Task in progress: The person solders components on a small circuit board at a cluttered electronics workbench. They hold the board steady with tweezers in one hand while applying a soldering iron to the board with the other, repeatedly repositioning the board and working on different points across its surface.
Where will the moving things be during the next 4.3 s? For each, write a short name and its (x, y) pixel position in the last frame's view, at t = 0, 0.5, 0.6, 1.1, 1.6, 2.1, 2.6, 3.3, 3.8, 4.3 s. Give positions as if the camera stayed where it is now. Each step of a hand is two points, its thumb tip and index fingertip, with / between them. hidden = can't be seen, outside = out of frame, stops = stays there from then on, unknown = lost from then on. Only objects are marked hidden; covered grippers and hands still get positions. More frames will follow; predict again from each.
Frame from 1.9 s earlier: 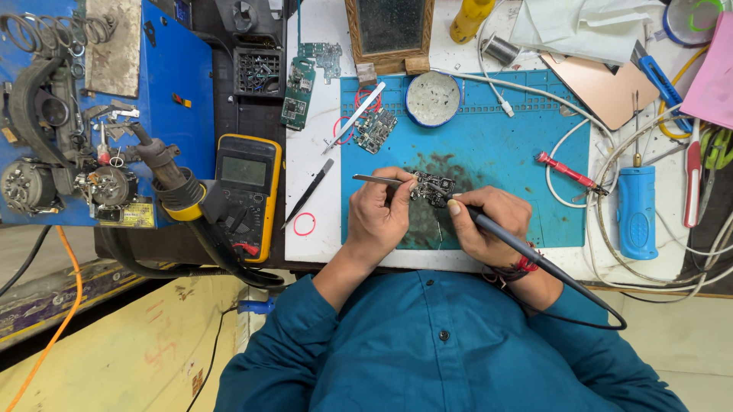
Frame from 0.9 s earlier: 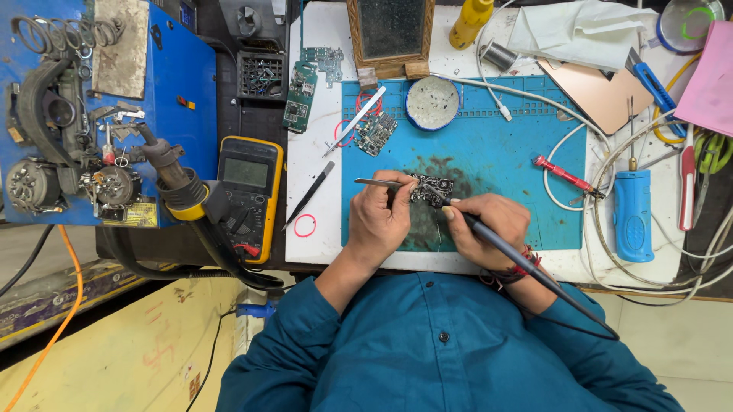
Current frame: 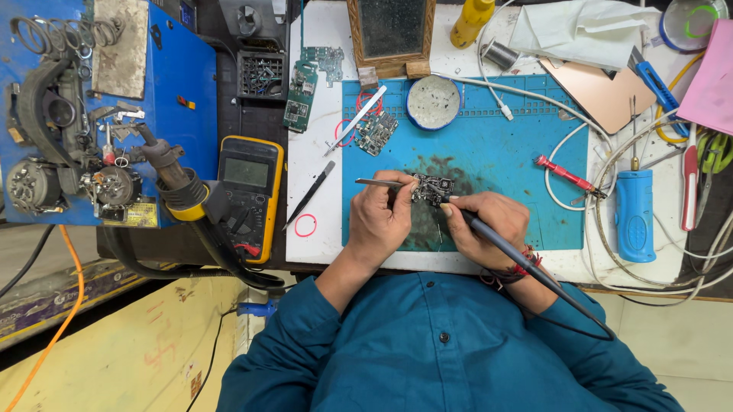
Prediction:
dark grey corded soldering iron: (489, 235) (489, 235) (490, 235) (518, 225) (531, 220) (503, 217) (500, 211) (496, 209) (513, 216) (508, 217)
silver metal tweezers: (387, 183) (387, 183) (388, 184) (383, 187) (379, 176) (397, 129) (395, 127) (390, 124) (378, 165) (387, 176)
left hand: (412, 183)/(408, 179) (413, 182)/(408, 179) (413, 182)/(408, 180) (415, 189)/(408, 186) (413, 176)/(409, 166) (423, 127)/(419, 117) (422, 122)/(419, 115) (419, 120)/(418, 114) (409, 165)/(407, 163) (414, 174)/(411, 171)
right hand: (444, 206)/(456, 202) (443, 207)/(454, 202) (445, 208)/(456, 205) (472, 191)/(477, 182) (493, 190)/(494, 184) (467, 186)/(474, 174) (464, 185)/(473, 172) (463, 184)/(474, 168) (466, 194)/(471, 184) (464, 190)/(468, 189)

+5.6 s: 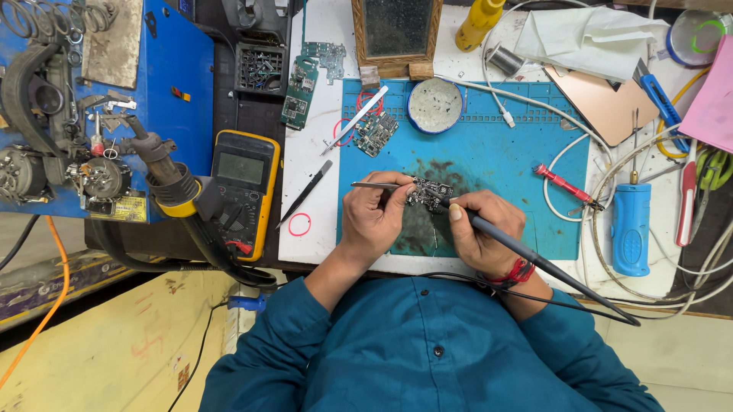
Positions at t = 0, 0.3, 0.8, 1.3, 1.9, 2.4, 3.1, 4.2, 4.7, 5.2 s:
dark grey corded soldering iron: (496, 233) (497, 234) (495, 236) (494, 236) (492, 237) (492, 238) (491, 238) (494, 238) (493, 238) (473, 234)
right hand: (453, 203)/(457, 204) (454, 204)/(458, 204) (451, 204)/(454, 204) (450, 204)/(454, 204) (449, 205)/(453, 206) (448, 206)/(454, 205) (449, 205)/(453, 207) (451, 206)/(457, 207) (451, 206)/(456, 205) (451, 194)/(455, 177)

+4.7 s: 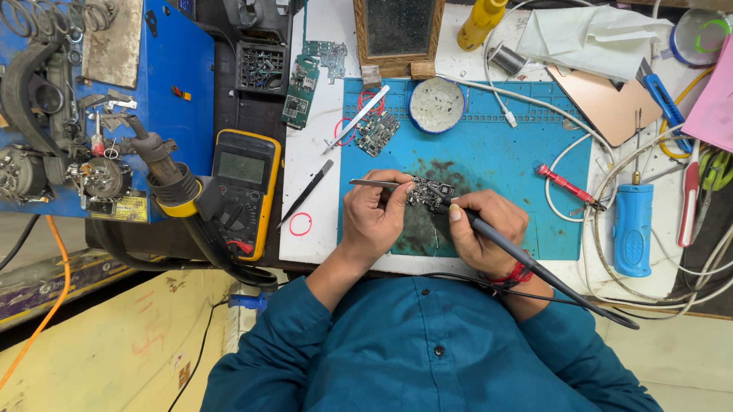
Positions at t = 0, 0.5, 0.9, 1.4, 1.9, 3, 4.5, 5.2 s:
dark grey corded soldering iron: (496, 237) (476, 232) (485, 234) (498, 240) (496, 238) (496, 236) stops
right hand: (453, 204)/(459, 203) (453, 193)/(458, 176) (460, 199)/(476, 180) (460, 211)/(462, 208) (457, 209)/(460, 207) (456, 208)/(458, 204) stops

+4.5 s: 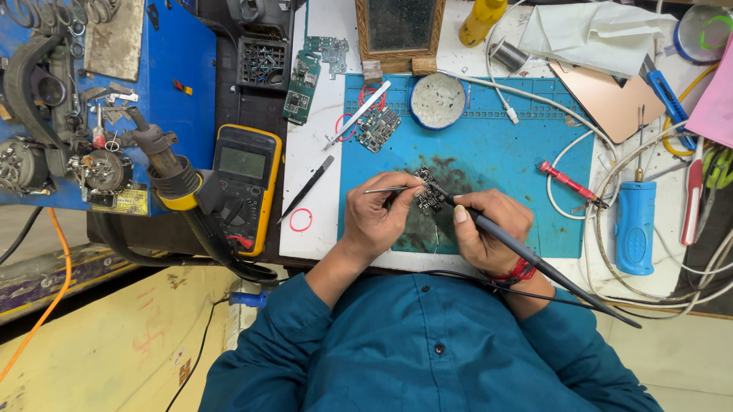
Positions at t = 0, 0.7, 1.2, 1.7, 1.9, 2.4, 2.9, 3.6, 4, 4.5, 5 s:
dark grey corded soldering iron: (498, 232) (497, 231) (498, 232) (498, 233) (497, 233) (498, 234) (496, 232) (498, 228) (502, 231) (531, 249) outside
silver metal tweezers: (393, 189) (393, 189) (393, 188) (392, 186) (391, 185) (392, 186) (392, 184) (391, 182) (391, 182) (363, 226) (359, 243)
left hand: (418, 188)/(417, 181) (419, 188)/(418, 181) (418, 188)/(417, 182) (417, 186)/(416, 180) (416, 185)/(415, 179) (416, 184)/(415, 180) (416, 184)/(415, 177) (417, 181)/(415, 175) (417, 181)/(414, 176) (389, 224)/(382, 215) (386, 243)/(383, 230)
right hand: (459, 204)/(461, 200) (458, 204)/(459, 200) (459, 204)/(460, 200) (458, 204)/(460, 200) (458, 204)/(459, 200) (457, 204)/(460, 200) (459, 202)/(459, 200) (460, 200)/(461, 197) (464, 202)/(465, 200) (514, 212)/(519, 200) outside

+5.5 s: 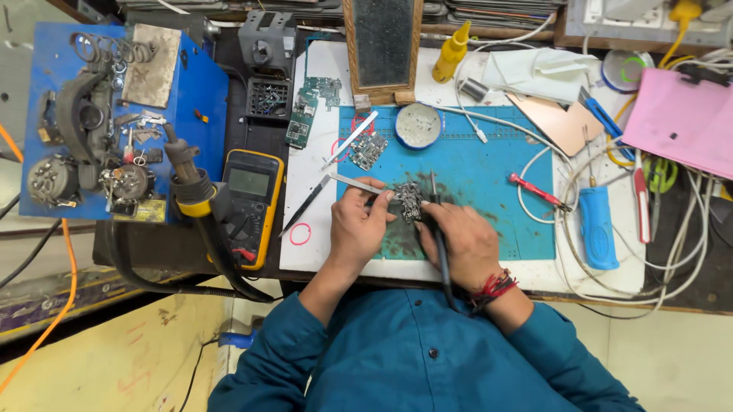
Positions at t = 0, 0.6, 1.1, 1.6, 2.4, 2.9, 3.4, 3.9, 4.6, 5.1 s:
dark grey corded soldering iron: (441, 246) (480, 218) (469, 235) (469, 237) (468, 234) (469, 235) (492, 217) (478, 227) stops
silver metal tweezers: (360, 184) (367, 183) (380, 184) stops
left hand: (389, 191)/(383, 184) (396, 186)/(393, 181) (404, 184)/(400, 181) stops
right hand: (422, 225)/(428, 202) (453, 199)/(462, 186) (443, 210)/(446, 210) (443, 211)/(446, 211) (443, 210)/(447, 212) (444, 209)/(446, 209) (459, 202)/(463, 195) (441, 204)/(444, 203) stops

